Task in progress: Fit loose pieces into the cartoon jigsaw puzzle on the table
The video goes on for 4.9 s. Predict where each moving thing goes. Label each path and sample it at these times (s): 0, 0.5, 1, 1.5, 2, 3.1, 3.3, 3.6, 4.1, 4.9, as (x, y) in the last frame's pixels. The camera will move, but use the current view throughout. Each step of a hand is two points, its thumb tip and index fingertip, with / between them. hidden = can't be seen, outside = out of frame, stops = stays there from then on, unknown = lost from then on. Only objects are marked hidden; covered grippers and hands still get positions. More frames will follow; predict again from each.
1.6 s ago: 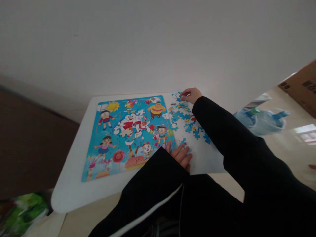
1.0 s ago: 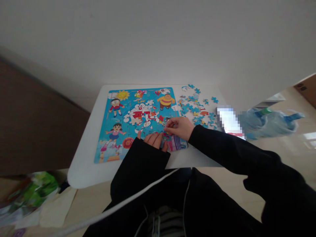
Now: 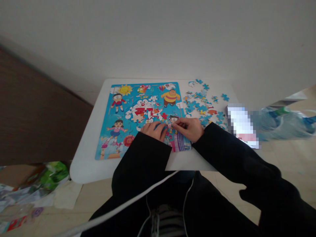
left hand: (167, 128)/(165, 124) (166, 130)/(165, 127) (170, 130)/(166, 124) (167, 129)/(167, 125) (167, 131)/(166, 129) (166, 131)/(165, 125) (164, 131)/(164, 125) (158, 131)/(165, 124) (163, 129)/(164, 123) (161, 123)/(165, 118)

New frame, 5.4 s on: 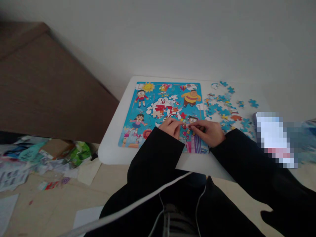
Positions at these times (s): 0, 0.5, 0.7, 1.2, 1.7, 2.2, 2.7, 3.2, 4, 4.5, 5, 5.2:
small blue puzzle piece: (182, 123) (132, 113) (134, 105) (137, 104) (139, 106) hidden hidden hidden hidden hidden hidden hidden
left hand: (179, 125)/(184, 123) (130, 113)/(128, 108) (134, 106)/(133, 101) (135, 105)/(137, 102) (137, 108)/(139, 104) (140, 113)/(138, 105) (141, 112)/(137, 103) (140, 110)/(136, 101) (139, 110)/(135, 101) (140, 111)/(137, 101) (164, 121)/(168, 101) (170, 119)/(172, 107)
right hand: (192, 127)/(189, 128) (192, 128)/(190, 127) (192, 128)/(190, 127) (192, 128)/(189, 128) (192, 129)/(189, 129) (192, 129)/(189, 130) (190, 127)/(187, 128) (187, 128)/(184, 127) (181, 135)/(179, 118) (182, 134)/(180, 118) stops

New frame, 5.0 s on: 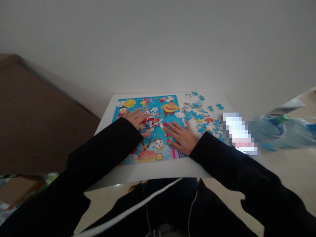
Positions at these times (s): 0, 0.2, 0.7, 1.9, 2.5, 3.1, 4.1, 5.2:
red and blue puzzle piece: hidden hidden (156, 124) (159, 122) (166, 145) (167, 134) stops
left hand: (147, 133)/(149, 114) (153, 131)/(155, 119) (145, 136)/(148, 124) (147, 131)/(148, 122) (150, 169)/(149, 150) (175, 156)/(169, 138) (165, 143)/(165, 139) (163, 148)/(164, 139)
right hand: (167, 142)/(163, 129) (167, 143)/(163, 129) (169, 146)/(161, 135) (161, 126)/(159, 120) (166, 147)/(170, 143) (167, 133)/(169, 133) (172, 138)/(166, 131) (168, 139)/(163, 132)

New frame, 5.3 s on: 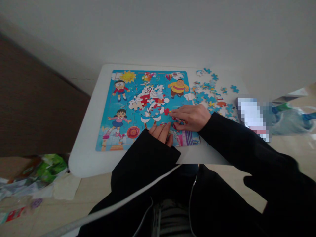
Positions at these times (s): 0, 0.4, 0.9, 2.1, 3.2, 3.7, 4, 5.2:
left hand: (170, 133)/(169, 123) (170, 133)/(169, 122) (171, 134)/(171, 124) (170, 133)/(171, 125) (171, 134)/(171, 126) (172, 134)/(171, 126) (170, 134)/(170, 126) (165, 142)/(163, 134)
right hand: (175, 123)/(169, 116) (175, 123)/(169, 118) (174, 123)/(171, 121) (232, 114)/(227, 105) (208, 114)/(205, 108) (208, 117)/(205, 112) (208, 117)/(204, 112) (215, 139)/(211, 131)

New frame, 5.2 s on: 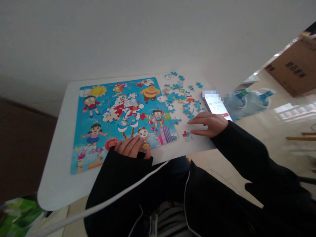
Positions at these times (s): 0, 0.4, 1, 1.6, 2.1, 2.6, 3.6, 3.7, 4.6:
blue and white puzzle piece: hidden hidden hidden hidden hidden hidden hidden (195, 103) (191, 96)
right hand: (191, 131)/(187, 125) (202, 113)/(199, 109) (193, 91)/(189, 84) (205, 111)/(216, 85) (208, 111)/(219, 90) (205, 110)/(213, 90) (198, 105)/(200, 101) (197, 105)/(200, 103) (190, 99)/(188, 94)

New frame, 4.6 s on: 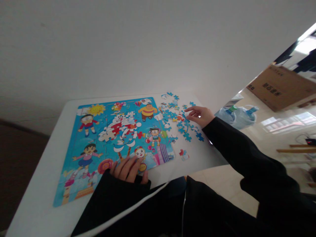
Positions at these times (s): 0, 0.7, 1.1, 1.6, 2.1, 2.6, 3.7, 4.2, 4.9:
blue and white puzzle piece: (186, 115) (161, 129) (127, 144) stops
red and pale blue edge puzzle piece: (184, 154) (184, 154) (184, 154) (184, 154) (184, 154) (184, 154) (170, 157) (120, 173) (117, 176)
left hand: (145, 168)/(142, 160) (142, 172)/(139, 163) (129, 180)/(123, 169) (128, 185)/(121, 173) (133, 193)/(128, 173) (130, 188)/(127, 177) (137, 185)/(135, 173) (117, 195)/(114, 187) (116, 192)/(114, 181)
right hand: (186, 117)/(184, 113) (161, 131)/(165, 127) (127, 144)/(129, 141) (143, 146)/(140, 147) (180, 168)/(173, 169) (193, 158)/(188, 156) (172, 161)/(167, 153) (114, 182)/(121, 165) (118, 176)/(123, 173)

